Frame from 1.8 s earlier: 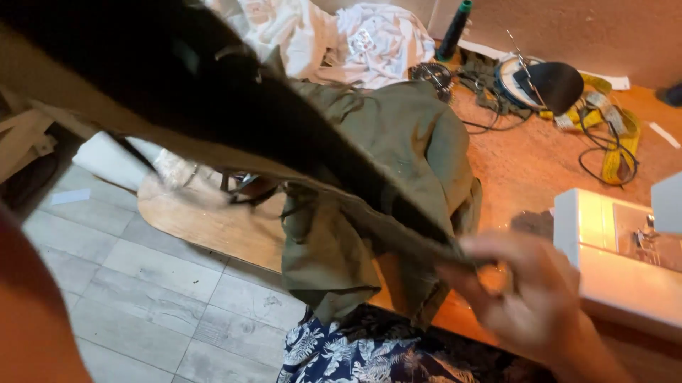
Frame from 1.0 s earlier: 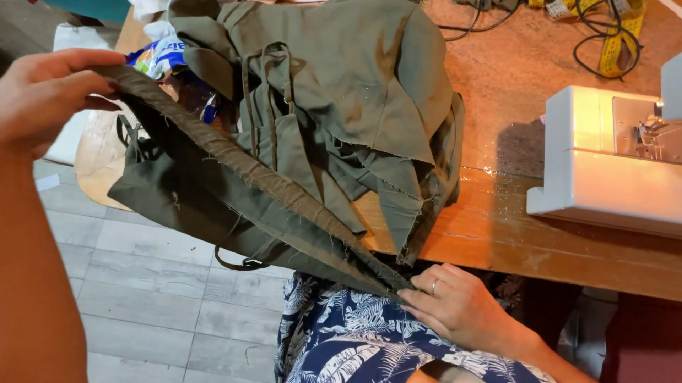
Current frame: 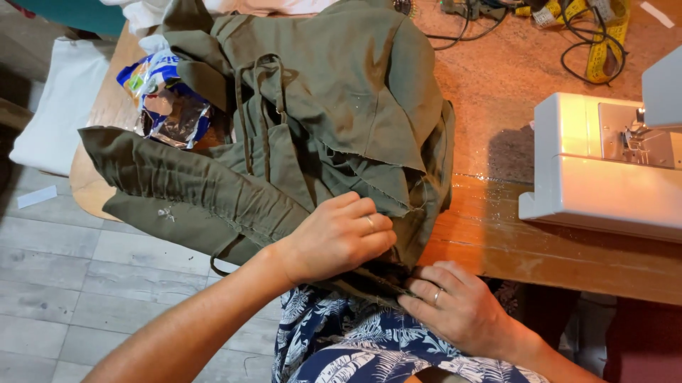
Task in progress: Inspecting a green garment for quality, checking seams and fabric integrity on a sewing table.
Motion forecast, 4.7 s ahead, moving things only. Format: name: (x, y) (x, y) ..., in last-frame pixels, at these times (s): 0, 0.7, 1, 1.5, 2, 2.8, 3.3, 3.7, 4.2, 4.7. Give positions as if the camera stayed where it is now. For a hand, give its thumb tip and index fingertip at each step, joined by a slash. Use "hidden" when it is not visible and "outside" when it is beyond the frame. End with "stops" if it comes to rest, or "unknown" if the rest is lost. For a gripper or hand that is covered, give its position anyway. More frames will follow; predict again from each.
olive green garment: (304, 170) (302, 151) (301, 144) (292, 143) (290, 152) (309, 172) (336, 162) (352, 159) (369, 155) (378, 184)
left hand: (393, 238)/(386, 239) (409, 173)/(428, 151) (426, 164)/(435, 159) (419, 165)/(436, 159) (395, 201)/(394, 151) (326, 231)/(330, 231) (324, 209)/(327, 179) (364, 196)/(367, 174) (372, 162)/(347, 105) (422, 156)/(437, 117)
right hand: (405, 300)/(403, 299) (471, 216)/(510, 181) (432, 207)/(438, 180) (438, 189)/(492, 131) (471, 193)/(480, 185) (499, 244)/(511, 241) (497, 283)/(499, 273) (512, 284)/(520, 271) (561, 247)/(587, 245) (542, 265)/(563, 260)

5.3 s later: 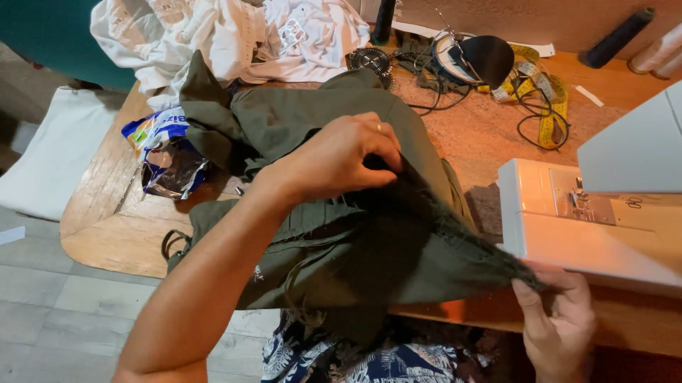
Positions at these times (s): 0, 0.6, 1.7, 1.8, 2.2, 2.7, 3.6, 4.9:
left hand: (395, 178)/(395, 176) (370, 194)/(364, 192) (331, 192)/(349, 187) (324, 200)/(342, 197) (359, 238)/(358, 216) (340, 215)/(335, 216) (341, 217)/(327, 213) (339, 213)/(328, 216)
right hand: (520, 282)/(539, 279) (536, 270)/(559, 263) (544, 260)/(570, 256) (543, 257)/(569, 253) (544, 255)/(568, 250) (542, 254)/(565, 249) (538, 257)/(561, 248) (544, 271)/(563, 266)

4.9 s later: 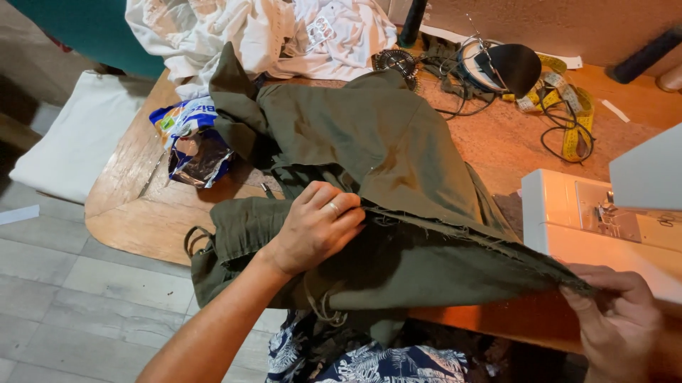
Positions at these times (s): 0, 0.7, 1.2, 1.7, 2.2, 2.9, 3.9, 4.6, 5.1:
olive green garment: (384, 218) (385, 215) (384, 217) (376, 210) (366, 224) (354, 218) (370, 207) (369, 204) (376, 208)
left hand: (365, 214)/(355, 216) (362, 202)/(361, 208) (358, 195)/(361, 192) (359, 188)/(358, 175) (363, 193)/(369, 192) (294, 208)/(287, 199) (288, 116)/(290, 121) (215, 136)/(236, 132) (296, 249)/(278, 228)
right hand: (569, 286)/(588, 282) (568, 286)/(587, 284) (574, 288)/(595, 277) (568, 258)/(586, 246) (518, 265)/(567, 207) (412, 235)/(404, 226) (474, 201)/(469, 191) (474, 200)/(470, 185) (471, 176)/(472, 170)

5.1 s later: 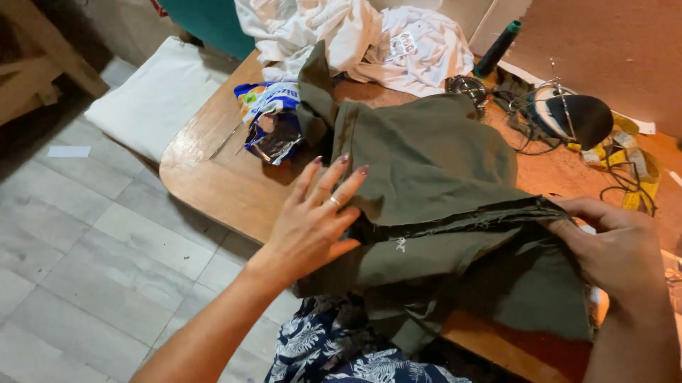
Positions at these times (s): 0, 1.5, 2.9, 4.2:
left hand: (355, 243)/(347, 219) (318, 218)/(301, 186) (338, 142)/(299, 136) (386, 116)/(387, 115)
right hand: (546, 214)/(547, 208) (556, 253)/(548, 236) (512, 251)/(512, 236) (522, 227)/(513, 233)

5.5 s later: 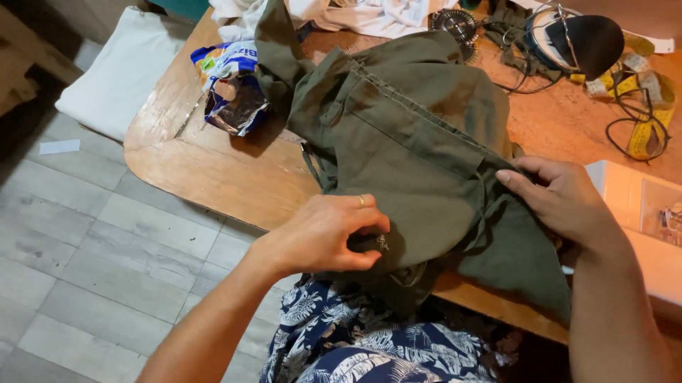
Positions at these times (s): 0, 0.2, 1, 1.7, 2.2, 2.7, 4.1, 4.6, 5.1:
olive green garment: (426, 176) (427, 176) (418, 184) (414, 186) (417, 183) (412, 184) (433, 180) (421, 183) (418, 197)
left hand: (374, 254)/(382, 231) (371, 239)/(367, 240) (97, 263)/(81, 234) (306, 153)/(299, 142) (296, 138)/(295, 143) (27, 178)/(26, 189) (408, 351)/(425, 357) (408, 321)/(447, 310) (427, 300)/(436, 294)
right hand: (503, 174)/(497, 180) (502, 175)/(498, 180) (501, 179)/(494, 180) (502, 180)/(495, 180) (504, 180)/(498, 174) (504, 178)/(498, 178) (519, 256)/(481, 247) (523, 359)/(453, 300) (382, 151)/(388, 156)

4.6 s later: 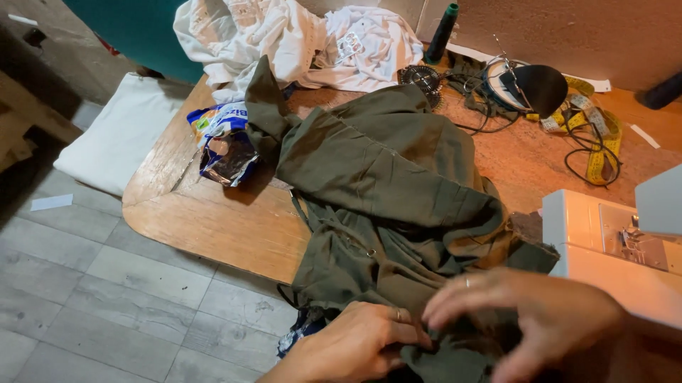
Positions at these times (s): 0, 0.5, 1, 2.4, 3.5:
olive green garment: (400, 223) (398, 236) (405, 232) (374, 163) (403, 218)
left hand: (397, 358)/(433, 344) (414, 336)/(422, 329) (410, 330)/(424, 327) (78, 38)/(73, 22) (377, 209)/(384, 188)
right hand: outside/(432, 333) (363, 195)/(369, 200) (485, 105)/(498, 87) (570, 84)/(579, 79) (448, 316)/(462, 302)

